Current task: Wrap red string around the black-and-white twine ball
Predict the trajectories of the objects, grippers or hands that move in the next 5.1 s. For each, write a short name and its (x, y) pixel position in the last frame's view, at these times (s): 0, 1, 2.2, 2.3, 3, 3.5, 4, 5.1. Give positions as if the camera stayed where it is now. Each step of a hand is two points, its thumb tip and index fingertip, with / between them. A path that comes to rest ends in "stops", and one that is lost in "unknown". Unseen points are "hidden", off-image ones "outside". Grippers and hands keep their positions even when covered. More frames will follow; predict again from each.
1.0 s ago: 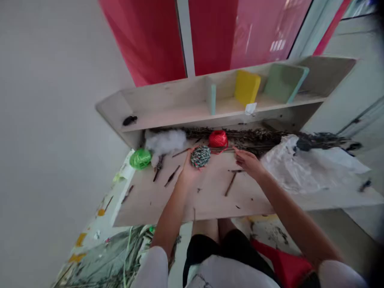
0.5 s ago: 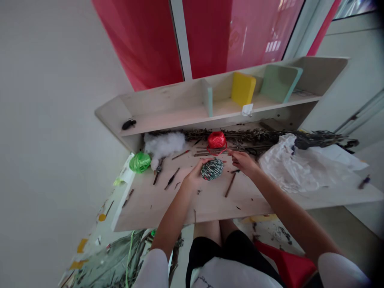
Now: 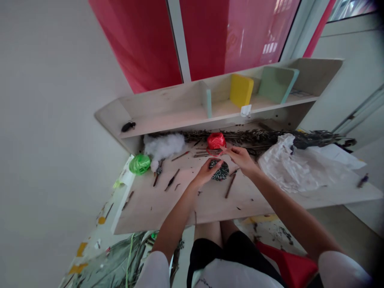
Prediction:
black-and-white twine ball: (220, 170) (212, 162) (193, 158) (194, 158) (200, 164) (197, 167) (212, 175) (213, 166)
red string: (221, 152) (217, 170) (222, 149) (223, 148) (221, 149) (218, 149) stops
left hand: (222, 163)/(221, 161) (208, 153)/(209, 153) (187, 150)/(197, 149) (187, 151)/(197, 150) (194, 155)/(202, 156) (192, 158)/(199, 160) (212, 166)/(215, 166) (207, 156)/(212, 162)
right hand: (222, 149)/(225, 156) (217, 173)/(217, 178) (225, 147)/(230, 153) (224, 147)/(228, 153) (223, 146)/(225, 151) (221, 147)/(222, 149) (218, 146)/(220, 152) (213, 166)/(218, 174)

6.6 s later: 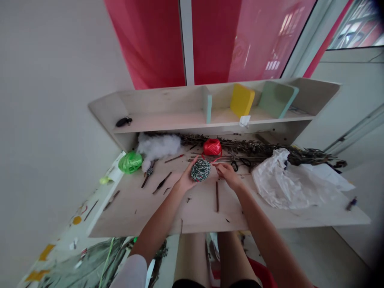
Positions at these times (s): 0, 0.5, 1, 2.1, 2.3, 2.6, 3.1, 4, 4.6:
black-and-white twine ball: (200, 170) (211, 180) (209, 175) (195, 162) (201, 166) (206, 171) (209, 175) (213, 173) (202, 166)
left hand: (196, 159)/(201, 159) (218, 180)/(213, 165) (210, 167)/(210, 168) (186, 155)/(197, 158) (193, 154)/(204, 160) (198, 157)/(208, 161) (204, 163)/(209, 164) (219, 182)/(215, 165) (210, 169)/(204, 160)

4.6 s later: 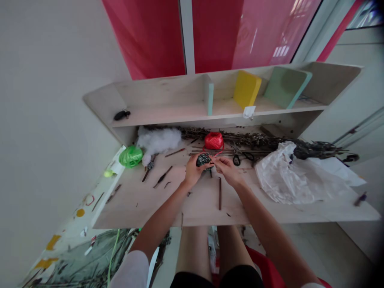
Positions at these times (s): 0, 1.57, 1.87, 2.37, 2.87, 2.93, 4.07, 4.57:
black-and-white twine ball: (203, 161) hidden (193, 156) (194, 160) (202, 167) (203, 168) (201, 163) (193, 157)
red string: (215, 156) (209, 159) (211, 158) (214, 155) (216, 155) (216, 155) (212, 156) (207, 165)
right hand: (213, 159)/(213, 165) (210, 160)/(211, 166) (212, 159)/(213, 164) (215, 158)/(218, 162) (216, 156)/(220, 162) (216, 156)/(220, 162) (205, 167)/(206, 174) (206, 166)/(205, 172)

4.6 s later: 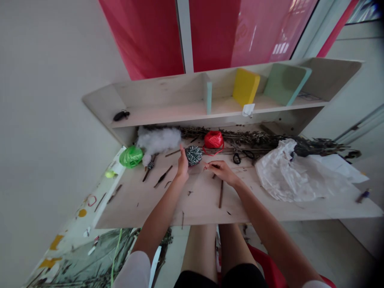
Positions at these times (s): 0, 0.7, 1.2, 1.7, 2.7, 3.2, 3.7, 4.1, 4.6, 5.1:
black-and-white twine ball: (193, 156) (192, 157) (211, 172) (215, 169) (214, 168) (211, 165) (202, 159) (206, 159) (207, 161) (203, 158)
red string: (206, 164) (210, 158) (213, 154) (217, 154) (219, 153) (217, 152) (215, 155) (217, 152) (215, 154) (214, 156)
left hand: (180, 147)/(189, 147) (187, 148)/(196, 152) (213, 164)/(211, 158) (216, 167)/(216, 160) (221, 174)/(219, 163) (217, 170)/(213, 160) (210, 162)/(200, 151) (208, 161)/(206, 151) (210, 165)/(208, 153) (208, 164)/(203, 150)
right hand: (206, 165)/(205, 171) (209, 162)/(209, 167) (213, 157)/(214, 163) (215, 155)/(219, 161) (219, 152)/(221, 160) (218, 154)/(219, 160) (212, 159)/(215, 166) (216, 155)/(217, 163) (213, 157)/(215, 165) (210, 159)/(210, 166)

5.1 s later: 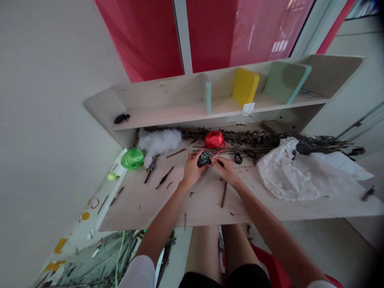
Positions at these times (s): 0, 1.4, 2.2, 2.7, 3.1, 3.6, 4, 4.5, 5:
black-and-white twine ball: (205, 158) (200, 152) (208, 167) (207, 163) (205, 159) (203, 156) (202, 153) (199, 149) (193, 153)
left hand: (209, 165)/(204, 150) (197, 151)/(198, 149) (205, 161)/(207, 158) (214, 170)/(208, 156) (212, 164)/(204, 152) (209, 160)/(202, 151) (205, 154)/(199, 149) (190, 147)/(199, 153) (184, 149)/(197, 157)
right hand: (211, 159)/(212, 167) (211, 160)/(214, 167) (213, 161)/(220, 165) (219, 155)/(226, 161) (216, 156)/(222, 162) (212, 160)/(214, 164) (212, 159)/(215, 165) (212, 160)/(215, 166) (216, 157)/(219, 161)

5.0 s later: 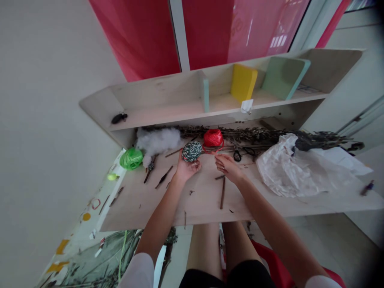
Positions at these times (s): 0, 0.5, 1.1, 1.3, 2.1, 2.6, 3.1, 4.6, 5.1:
black-and-white twine ball: (192, 151) (210, 171) (205, 162) (205, 159) (203, 152) (199, 149) (205, 153) (205, 159) (206, 160)
left hand: (183, 147)/(196, 156) (211, 164)/(211, 158) (211, 161)/(205, 154) (209, 158)/(204, 151) (201, 150)/(197, 149) (194, 147)/(196, 149) (202, 151)/(200, 149) (214, 166)/(203, 156) (215, 168)/(202, 153)
right hand: (215, 155)/(218, 159) (222, 148)/(222, 156) (220, 151)/(217, 150) (219, 152)/(216, 152) (212, 156)/(214, 162) (211, 159)/(213, 164) (213, 156)/(214, 165) (242, 146)/(239, 152) (241, 147)/(239, 152)

